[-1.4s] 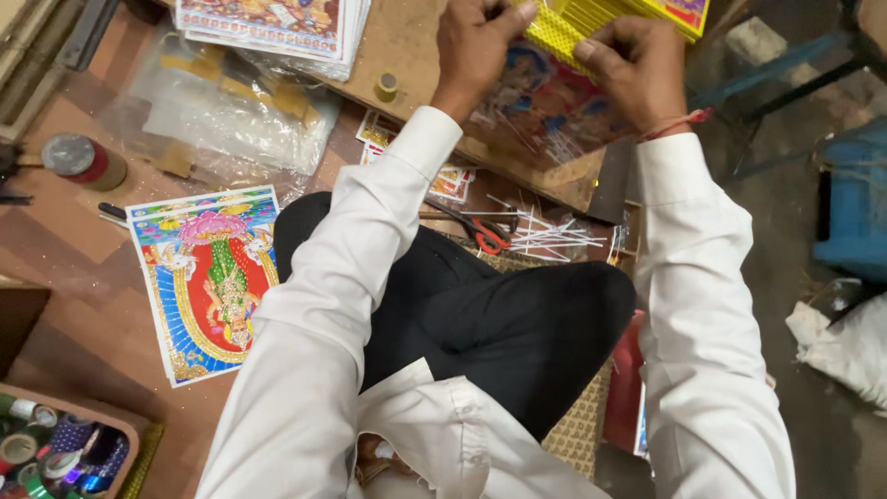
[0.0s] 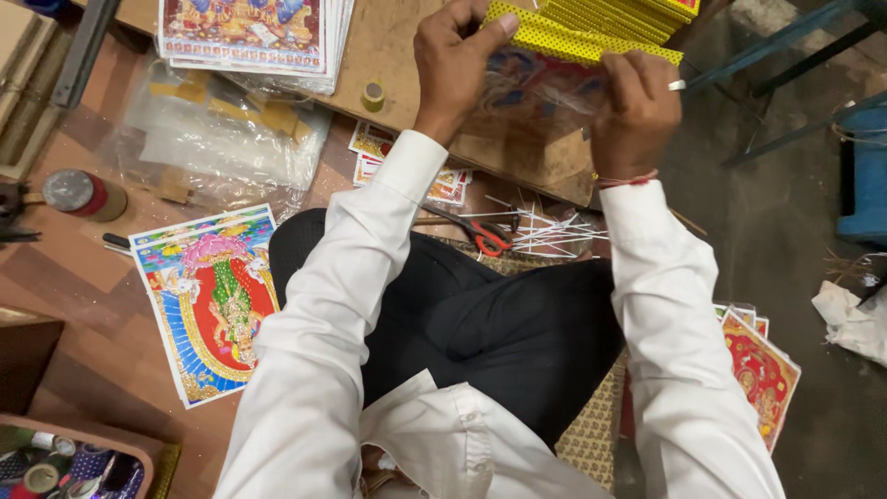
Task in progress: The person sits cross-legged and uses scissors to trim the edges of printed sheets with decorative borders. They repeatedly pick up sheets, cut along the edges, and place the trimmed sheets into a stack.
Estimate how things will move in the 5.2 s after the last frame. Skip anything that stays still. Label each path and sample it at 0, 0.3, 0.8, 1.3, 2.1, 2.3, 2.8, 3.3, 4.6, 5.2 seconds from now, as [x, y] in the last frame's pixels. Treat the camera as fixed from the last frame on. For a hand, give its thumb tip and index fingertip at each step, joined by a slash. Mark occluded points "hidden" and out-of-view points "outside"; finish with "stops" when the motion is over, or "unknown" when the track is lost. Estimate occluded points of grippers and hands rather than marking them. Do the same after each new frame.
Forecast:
left hand: [507, 21]/[499, 24] [511, 27]/[502, 32] [509, 33]/[501, 34] [511, 30]/[500, 32] [511, 31]/[502, 33] [511, 32]/[504, 30] [510, 32]/[503, 28] [509, 35]/[503, 30] [502, 24]/[498, 30] [508, 2]/[501, 11]
right hand: [610, 72]/[606, 55] [618, 75]/[632, 51] [572, 60]/[576, 40] [594, 48]/[600, 25] [580, 54]/[580, 30] [581, 55]/[580, 35] [577, 35]/[575, 24] [574, 13]/[575, 17] [574, 54]/[583, 48] [595, 68]/[592, 42]

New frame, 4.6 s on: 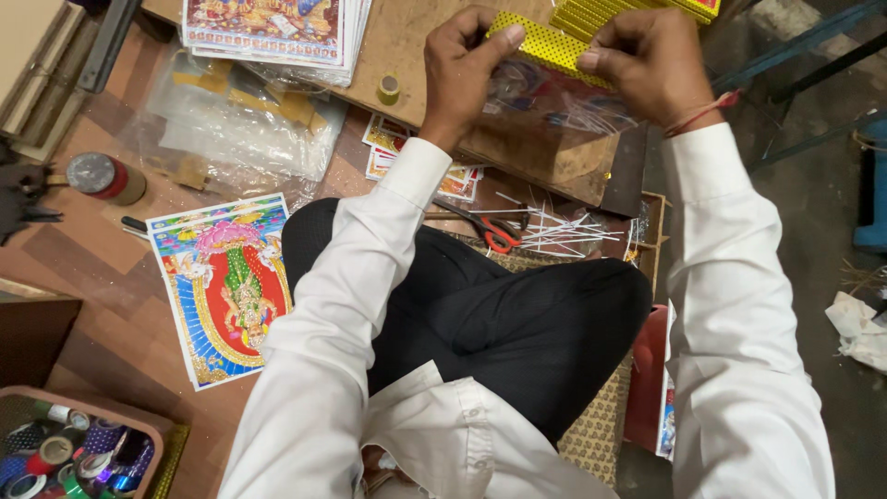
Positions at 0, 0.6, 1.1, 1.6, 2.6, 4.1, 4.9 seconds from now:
deity picture board with yellow dotted tape edging: [554, 86] [563, 80] [587, 78] [586, 85] [636, 64] hidden outside
black and silver utility knife: hidden hidden hidden [634, 124] [692, 150] outside outside
left hand: [516, 30]/[511, 36] [522, 8]/[516, 17] [538, 7]/[529, 21] outside/[514, 12] outside/[558, 17] unknown
right hand: [589, 61]/[598, 55] [608, 77]/[604, 51] [657, 84]/[651, 57] [686, 108]/[693, 100] [677, 147]/[674, 158] unknown

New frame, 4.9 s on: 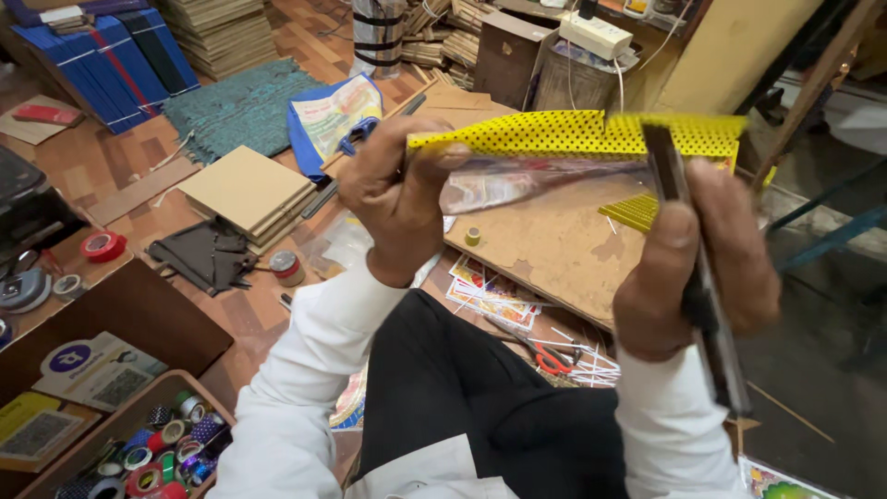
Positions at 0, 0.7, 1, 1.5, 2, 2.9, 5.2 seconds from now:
deity picture board with yellow dotted tape edging: [554, 159] [575, 173] [572, 168] [576, 208] [546, 178] [548, 201] [572, 206]
black and silver utility knife: [696, 270] [641, 298] [695, 243] [550, 332] [543, 321] stops
left hand: [451, 145]/[444, 143] [486, 182]/[486, 182] [486, 172]/[482, 172] [529, 157]/[517, 172] [522, 144]/[520, 155] unknown
right hand: [668, 203]/[694, 160] [636, 219]/[644, 187] [694, 182]/[701, 165] [544, 304]/[540, 306] [564, 145]/[578, 129] [556, 167]/[563, 168] [594, 192]/[593, 181]

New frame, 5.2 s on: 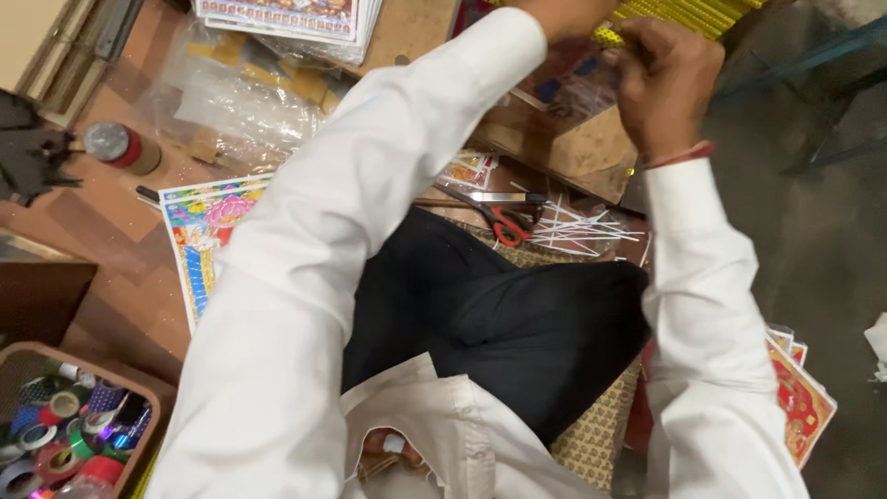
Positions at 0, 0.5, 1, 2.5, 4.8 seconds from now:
deity picture board with yellow dotted tape edging: [575, 72] [566, 72] [539, 63] [593, 64] [542, 94]
right hand: [616, 46]/[620, 25] [595, 43]/[602, 12] [653, 36]/[649, 36] [477, 123]/[511, 103] [671, 53]/[678, 51]

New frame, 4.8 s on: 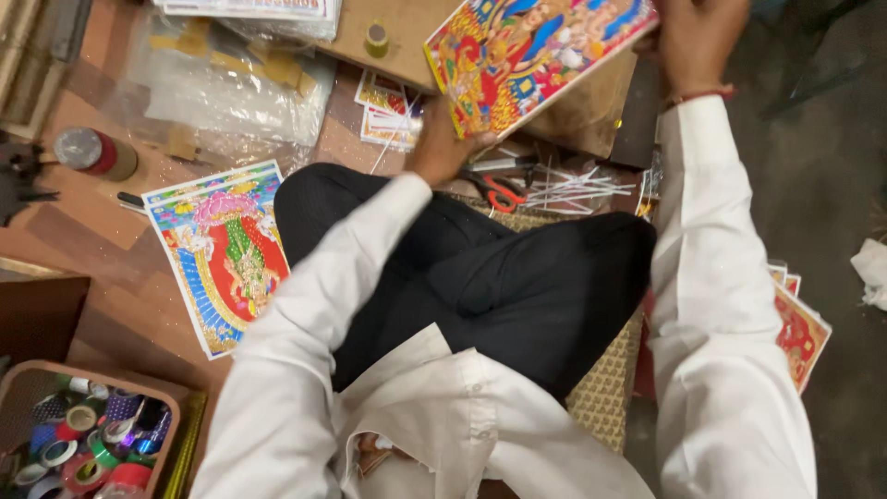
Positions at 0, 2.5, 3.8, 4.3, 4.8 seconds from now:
deity picture board with yellow dotted tape edging: [534, 49] hidden hidden [548, 95] [550, 91]
orange-handled scissors: [488, 187] [570, 161] [653, 145] [647, 141] [639, 132]
right hand: outside [577, 205]/[587, 154] [672, 191]/[672, 138] [671, 188]/[668, 136] [655, 187]/[662, 127]

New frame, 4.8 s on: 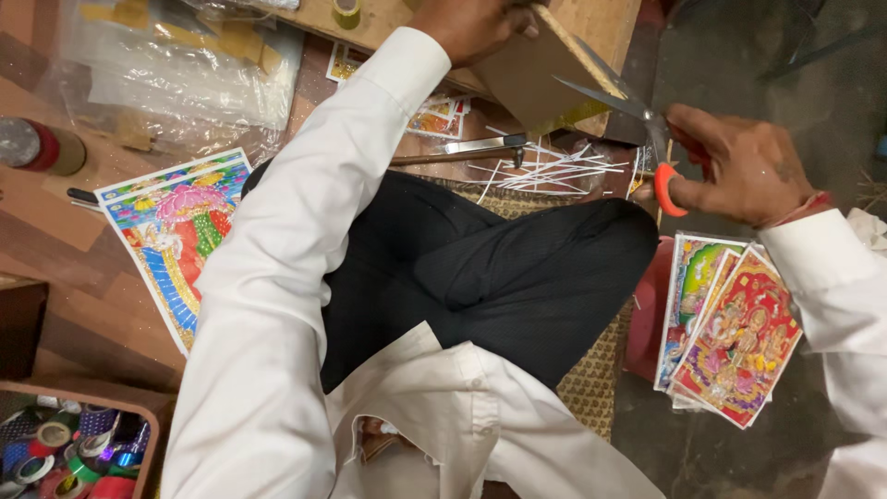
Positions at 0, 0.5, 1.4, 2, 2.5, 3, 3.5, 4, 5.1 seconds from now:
deity picture board with yellow dotted tape edging: [547, 72] [541, 74] [545, 72] [549, 66] [538, 62] [526, 57] [573, 196] [615, 210] [728, 249]
orange-handled scissors: [649, 122] [649, 122] [635, 97] [638, 90] [626, 72] [645, 112] [646, 271] [661, 277] [693, 294]
right hand: [663, 184]/[673, 116] [670, 175]/[667, 118] [640, 168]/[662, 94] [651, 155]/[662, 93] [640, 127]/[664, 101] [650, 169]/[657, 106] [618, 331]/[661, 277] [640, 318]/[671, 278] [646, 342]/[710, 283]

